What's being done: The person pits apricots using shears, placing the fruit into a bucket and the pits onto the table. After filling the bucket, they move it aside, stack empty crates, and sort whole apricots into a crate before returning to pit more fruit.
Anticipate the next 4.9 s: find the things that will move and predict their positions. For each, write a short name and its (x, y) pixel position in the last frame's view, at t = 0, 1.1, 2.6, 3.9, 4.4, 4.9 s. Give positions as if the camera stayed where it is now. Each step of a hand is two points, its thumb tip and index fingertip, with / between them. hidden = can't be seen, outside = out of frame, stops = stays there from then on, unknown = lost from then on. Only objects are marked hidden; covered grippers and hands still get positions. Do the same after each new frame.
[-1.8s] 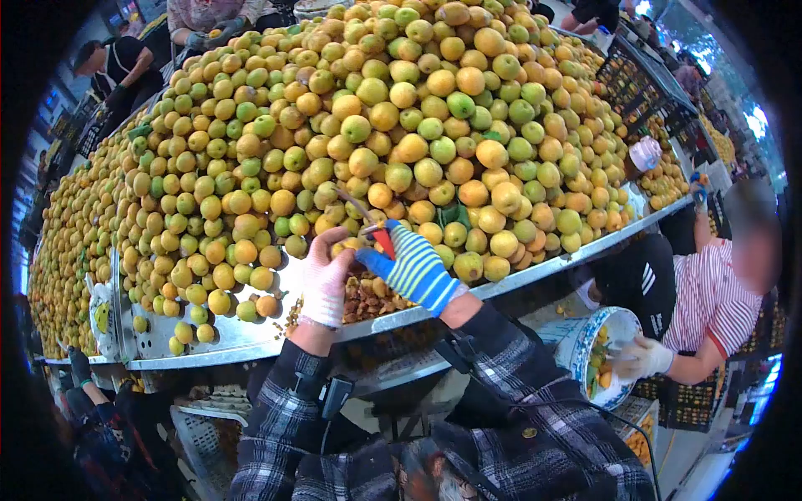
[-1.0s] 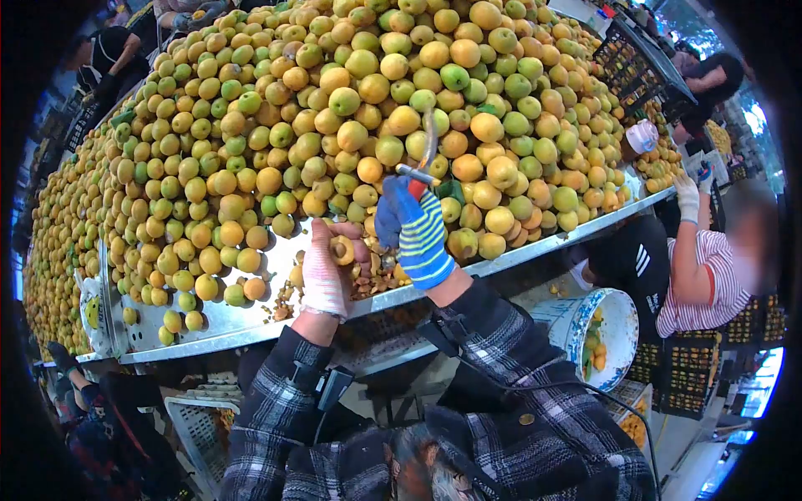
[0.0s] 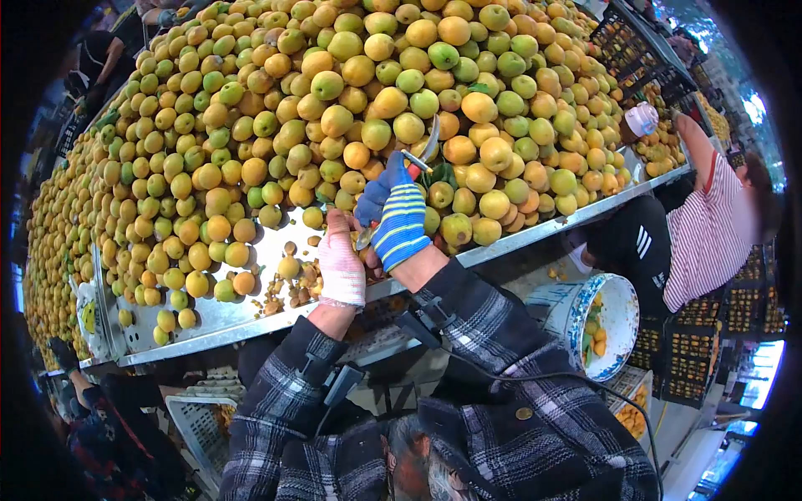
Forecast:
red-handled curved pitting shears: (419, 163) (352, 192) (345, 213) (345, 214) (346, 229) (347, 232)
yellow apricot: (358, 238) (381, 330) hidden hidden hidden hidden
left hand: (329, 209)/(362, 228) (390, 341)/(386, 326) (301, 206)/(328, 209) (274, 199)/(321, 213) (266, 204)/(325, 209) (297, 203)/(317, 223)
right hand: (398, 149)/(396, 191) (350, 211)/(365, 198) (346, 226)/(360, 221) (332, 238)/(339, 234) (344, 240)/(356, 241) (342, 246)/(358, 245)

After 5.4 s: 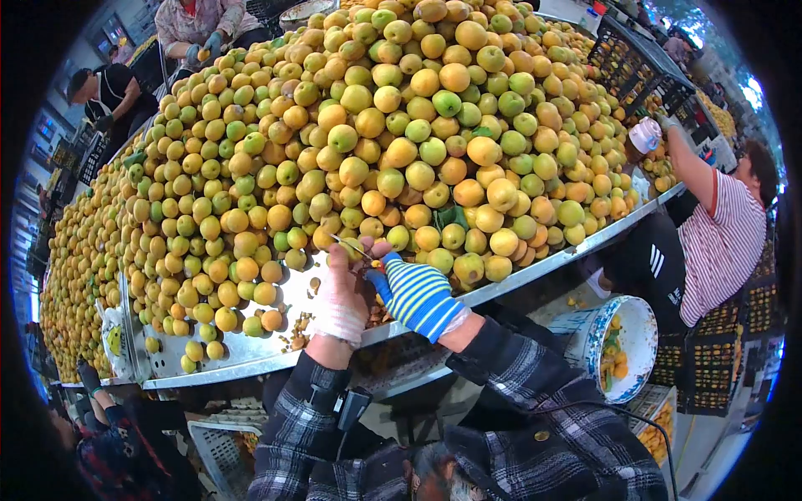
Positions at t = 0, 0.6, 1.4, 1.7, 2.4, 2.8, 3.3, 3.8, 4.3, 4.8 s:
red-handled curved pitting shears: (375, 262) (368, 265) (372, 276) (371, 265) (380, 239) (390, 228) (432, 219) (422, 217) (439, 197) (468, 171)
yellow-green apricot: (351, 252) (338, 252) (321, 258) (361, 272) (341, 258) (347, 267) (386, 296) (387, 290) (352, 274) hidden
left hand: (325, 246)/(368, 240) (325, 244)/(350, 239) (318, 257)/(330, 240) (359, 273)/(369, 253) (331, 262)/(334, 237) (328, 257)/(349, 252) (353, 263)/(392, 285) (365, 263)/(390, 270) (339, 253)/(355, 261) (411, 377)/(415, 359)
right hand: (371, 275)/(387, 267) (365, 278)/(380, 267) (370, 289)/(390, 280) (364, 290)/(366, 252) (364, 259)/(378, 260) (365, 239)/(375, 244) (399, 218)/(398, 233) (387, 222)/(389, 235) (414, 189)/(420, 224) (458, 176)/(449, 195)

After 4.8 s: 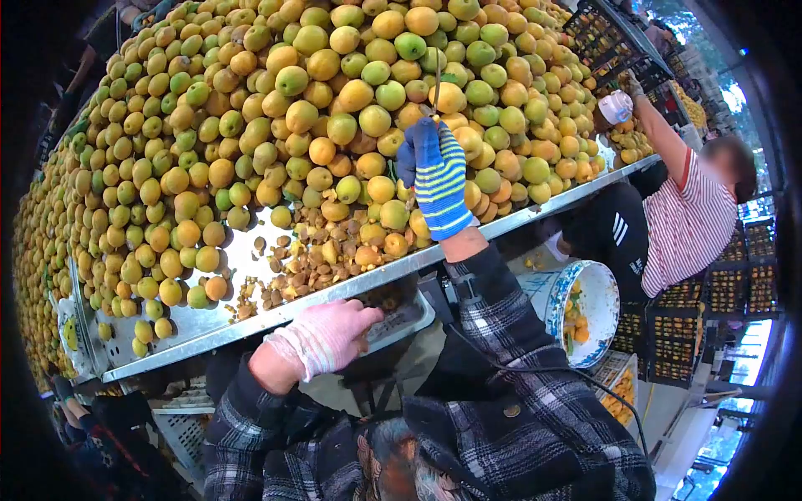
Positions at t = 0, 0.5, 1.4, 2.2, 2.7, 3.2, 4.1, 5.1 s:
red-handled curved pitting shears: (432, 113) (439, 125) (325, 202) (310, 206) (300, 221) (309, 226) stops
greenish apricot: hidden hidden (309, 212) (286, 216) (268, 209) (279, 213) stops
left hand: (368, 344)/(371, 324) (387, 232)/(394, 197) (298, 217)/(306, 189) (292, 223)/(286, 199) (258, 217)/(267, 186) (273, 222)/(271, 182) (287, 215)/(271, 185) (284, 202)/(274, 186)
right hand: (420, 118)/(409, 139) (423, 130)/(421, 140) (327, 212)/(327, 224) (321, 200)/(318, 229) (307, 216)/(316, 256) (304, 239)/(321, 240) (303, 236)/(323, 236) (302, 241)/(317, 240)

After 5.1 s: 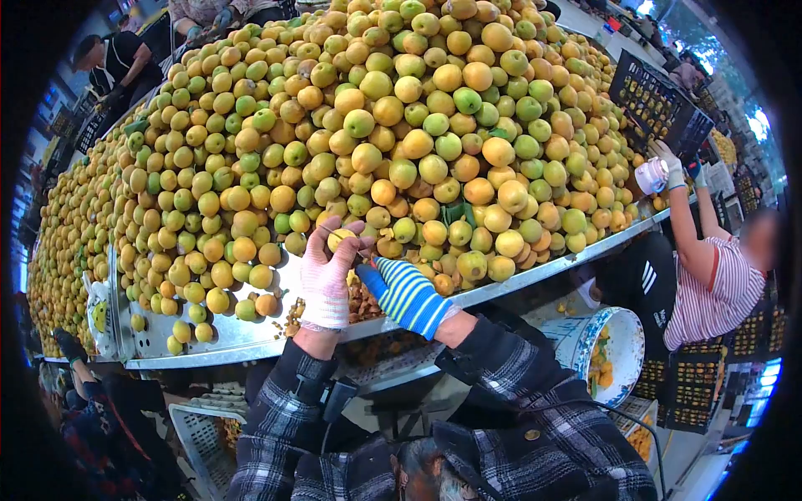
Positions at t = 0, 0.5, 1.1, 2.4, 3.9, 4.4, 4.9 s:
red-handled curved pitting shears: (367, 258) (366, 265) (390, 232) (468, 223) (447, 203) (371, 264) (367, 284)
greenish apricot: (342, 242) (340, 246) (371, 253) (400, 281) (375, 266) (361, 277) (364, 292)
left hand: (352, 237)/(339, 220) (338, 245)/(343, 225) (371, 259)/(368, 225) (375, 244)/(408, 267) (334, 236)/(380, 248) (325, 242)/(369, 256) (327, 252)/(373, 265)
right hand: (360, 272)/(372, 273) (361, 283)/(375, 282) (373, 252)/(387, 243) (419, 232)/(428, 203) (427, 186)/(428, 225) (365, 275)/(369, 260) (371, 292)/(362, 270)

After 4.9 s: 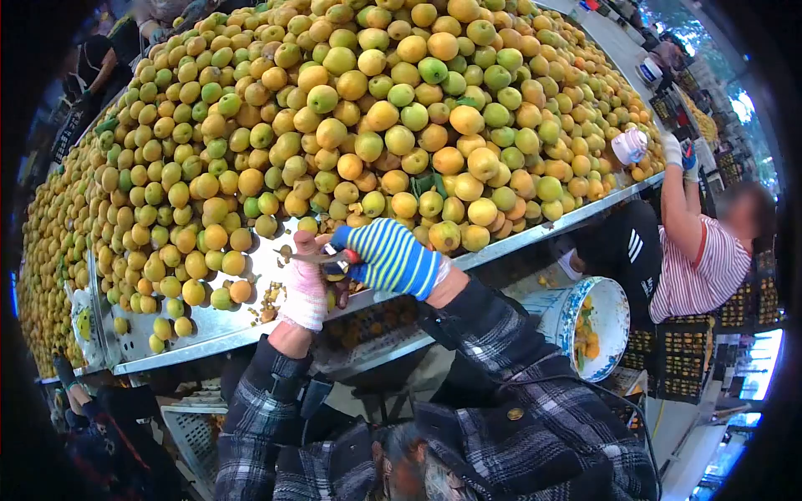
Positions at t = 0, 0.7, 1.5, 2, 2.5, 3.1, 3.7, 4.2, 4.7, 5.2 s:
red-handled curved pitting shears: (336, 259) (360, 222) (386, 206) (375, 200) (353, 217) (351, 219) (347, 217) (344, 213) (350, 232) (346, 235)
greenish apricot: (333, 268) (348, 302) hidden hidden hidden hidden hidden hidden hidden hidden
golden-yellow apricot: hidden hidden hidden (333, 231) (319, 230) (329, 232) (323, 233) (321, 223) (316, 219) (312, 221)
left hand: (292, 229)/(341, 241) (348, 269)/(360, 294) (384, 289)/(398, 285) (317, 225)/(335, 213) (298, 223)/(320, 209) (311, 223)/(329, 211) (311, 225)/(322, 210) (297, 217)/(315, 201) (294, 215)/(310, 197) (291, 217)/(309, 196)
right hand: (340, 268)/(330, 246) (336, 241)/(335, 229) (390, 224)/(412, 206) (361, 220)/(371, 204) (351, 226)/(351, 230) (344, 228)/(358, 225) (340, 225)/(348, 232) (353, 205)/(347, 244) (346, 244)/(355, 241) (338, 250)/(354, 247)

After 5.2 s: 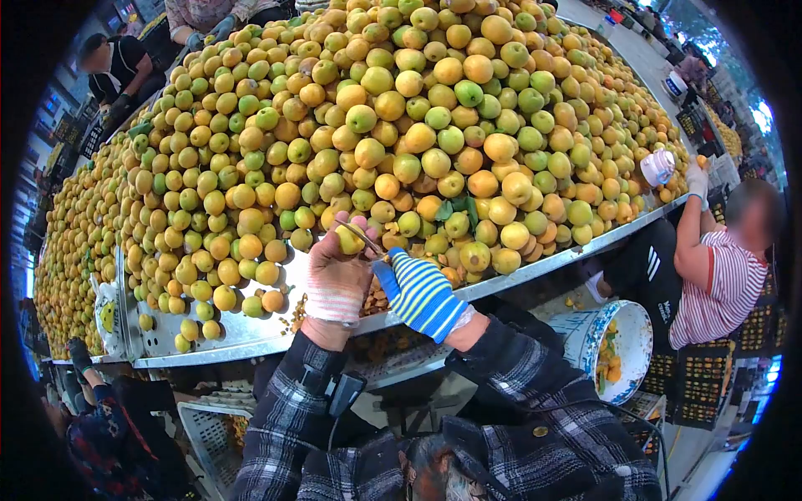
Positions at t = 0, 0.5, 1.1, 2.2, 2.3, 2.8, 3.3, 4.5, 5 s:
red-handled curved pitting shears: (382, 254) (394, 245) (393, 246) (389, 257) (408, 241) (415, 218) (394, 235) (460, 196) (401, 211)
golden-yellow apricot: (350, 239) (373, 230) (363, 229) (342, 238) (337, 234) (386, 237) (367, 250) (394, 262) (364, 254)
left hand: (330, 235)/(347, 215) (359, 228)/(386, 220) (348, 228)/(372, 218) (337, 236)/(344, 221) (329, 232)/(338, 220) (374, 253)/(384, 230) (354, 245)/(367, 216) (366, 236)/(399, 249) (326, 228)/(372, 227)
right hand: (374, 269)/(389, 266) (385, 256)/(402, 242) (386, 256)/(402, 248) (385, 269)/(396, 273) (394, 259)/(409, 254) (397, 232)/(406, 225) (378, 255)/(400, 246) (441, 181)/(438, 221) (372, 227)/(377, 214)

